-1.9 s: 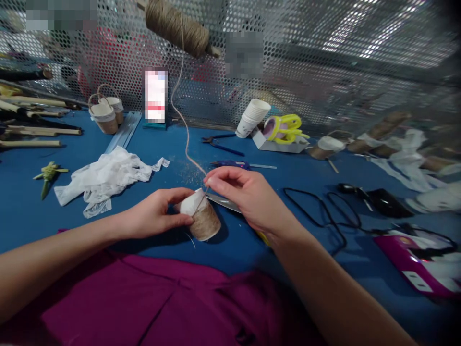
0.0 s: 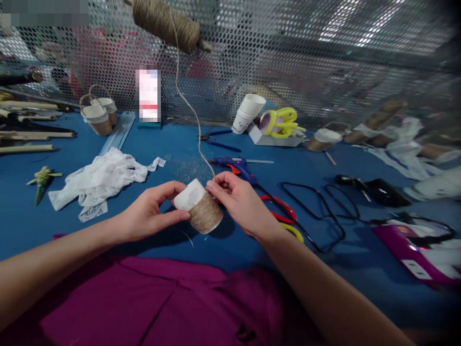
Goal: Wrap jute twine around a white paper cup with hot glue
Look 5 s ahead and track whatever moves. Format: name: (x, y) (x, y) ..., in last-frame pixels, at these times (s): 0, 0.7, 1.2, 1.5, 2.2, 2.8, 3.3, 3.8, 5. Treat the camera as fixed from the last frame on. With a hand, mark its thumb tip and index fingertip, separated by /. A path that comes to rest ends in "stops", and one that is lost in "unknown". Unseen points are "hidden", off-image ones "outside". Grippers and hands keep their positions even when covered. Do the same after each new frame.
white paper cup wrapped in twine: (200, 207) (194, 204) (193, 209) (192, 208) (187, 209) (195, 209) (196, 202) (192, 199) (189, 197)
blue hot glue gun: (237, 166) (237, 166) (237, 166) (237, 166) (237, 166) (237, 166) (237, 166) (258, 164) (245, 203)
strand of jute twine: (198, 125) (195, 122) (191, 122) (192, 123) (183, 123) (180, 118) stops
left hand: (190, 213)/(193, 202) (197, 222)/(192, 206) (193, 222)/(193, 214) (194, 221)/(194, 212) (191, 215)/(190, 214) (191, 217)/(189, 220) (187, 212)/(189, 211) (185, 211)/(185, 210) (187, 205)/(189, 203)
right hand: (206, 182)/(211, 188) (205, 187)/(207, 191) (199, 192)/(202, 197) (199, 192)/(200, 195) (190, 204)/(192, 205) (206, 184)/(207, 188) (242, 178)/(241, 175) (239, 182)/(240, 179) (253, 217)/(224, 216)

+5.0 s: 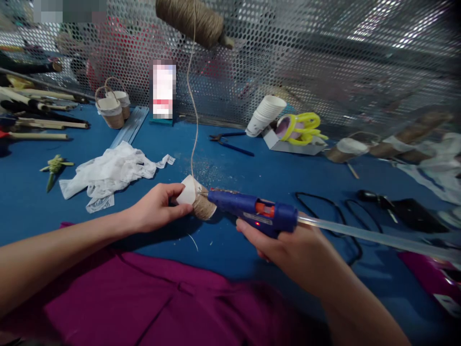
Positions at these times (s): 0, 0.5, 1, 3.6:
blue hot glue gun: (258, 211) (255, 213) (250, 219) (259, 211)
left hand: (195, 207)/(197, 204) (195, 204)/(200, 195) stops
right hand: (266, 227)/(233, 222) (259, 226)/(233, 226) (245, 222)/(235, 229) (246, 227)/(241, 234)

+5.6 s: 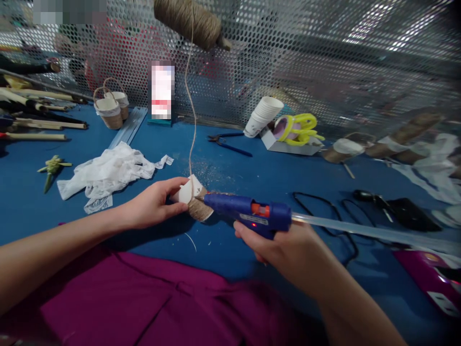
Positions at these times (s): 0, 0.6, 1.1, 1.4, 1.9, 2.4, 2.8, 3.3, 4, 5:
white paper cup wrapped in twine: (196, 199) (194, 197) (196, 199) (197, 199) (198, 199) (197, 201) (203, 211) (200, 208) (203, 207) (195, 211)
blue hot glue gun: hidden (244, 219) (250, 214) (257, 203) (254, 189) (242, 174) (248, 175) stops
strand of jute twine: (194, 113) (194, 113) (194, 113) (194, 113) (194, 113) (194, 113) (194, 113) (216, 118) (211, 116) (201, 115)
left hand: (191, 207)/(199, 191) (189, 206)/(198, 193) (191, 206)/(200, 191) (190, 206)/(198, 191) (190, 206)/(197, 192) (191, 208)/(200, 195) (192, 218)/(202, 206) (192, 212)/(201, 201) (195, 214)/(204, 196) (202, 221)/(198, 211)

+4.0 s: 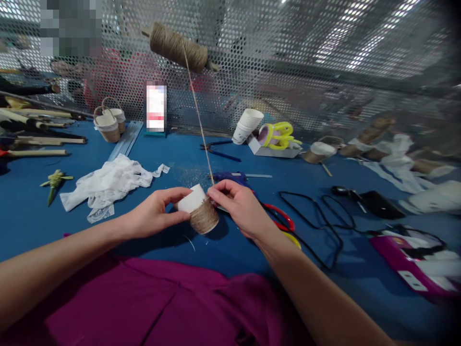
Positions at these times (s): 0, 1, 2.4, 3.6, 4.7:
white paper cup wrapped in twine: (199, 210) (192, 213) (185, 210) (193, 215) (195, 224)
strand of jute twine: (201, 130) (191, 128) (185, 123) (190, 126) (184, 128)
left hand: (192, 215)/(199, 199) (199, 221)/(195, 213) (193, 216)/(188, 212) (196, 226)/(194, 216) (195, 225)/(196, 222)
right hand: (207, 190)/(211, 195) (197, 195)/(199, 201) (193, 201)/(192, 205) (195, 193)/(196, 198) (188, 156)/(184, 156)

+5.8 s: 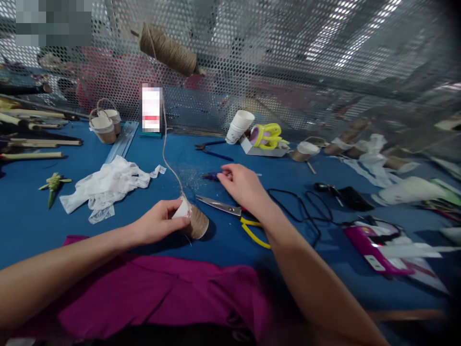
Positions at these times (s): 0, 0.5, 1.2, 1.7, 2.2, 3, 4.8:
white paper cup wrapped in twine: (192, 219) (191, 211) (182, 197) (171, 199) stops
blue hot glue gun: (220, 177) (234, 168) (221, 190) (208, 200) (206, 205) (205, 205) (211, 204)
left hand: (192, 223)/(194, 221) (189, 213)/(192, 214) (182, 200)/(181, 202) (169, 203)/(172, 202) (169, 204)/(169, 208) (169, 206)/(169, 208) (168, 209)/(169, 209)
right hand: (219, 178)/(217, 173) (232, 185)/(235, 177) (210, 206)/(212, 212) (216, 220)/(198, 222) (205, 221)/(201, 218) (205, 218)/(205, 218) (210, 216)/(207, 219)

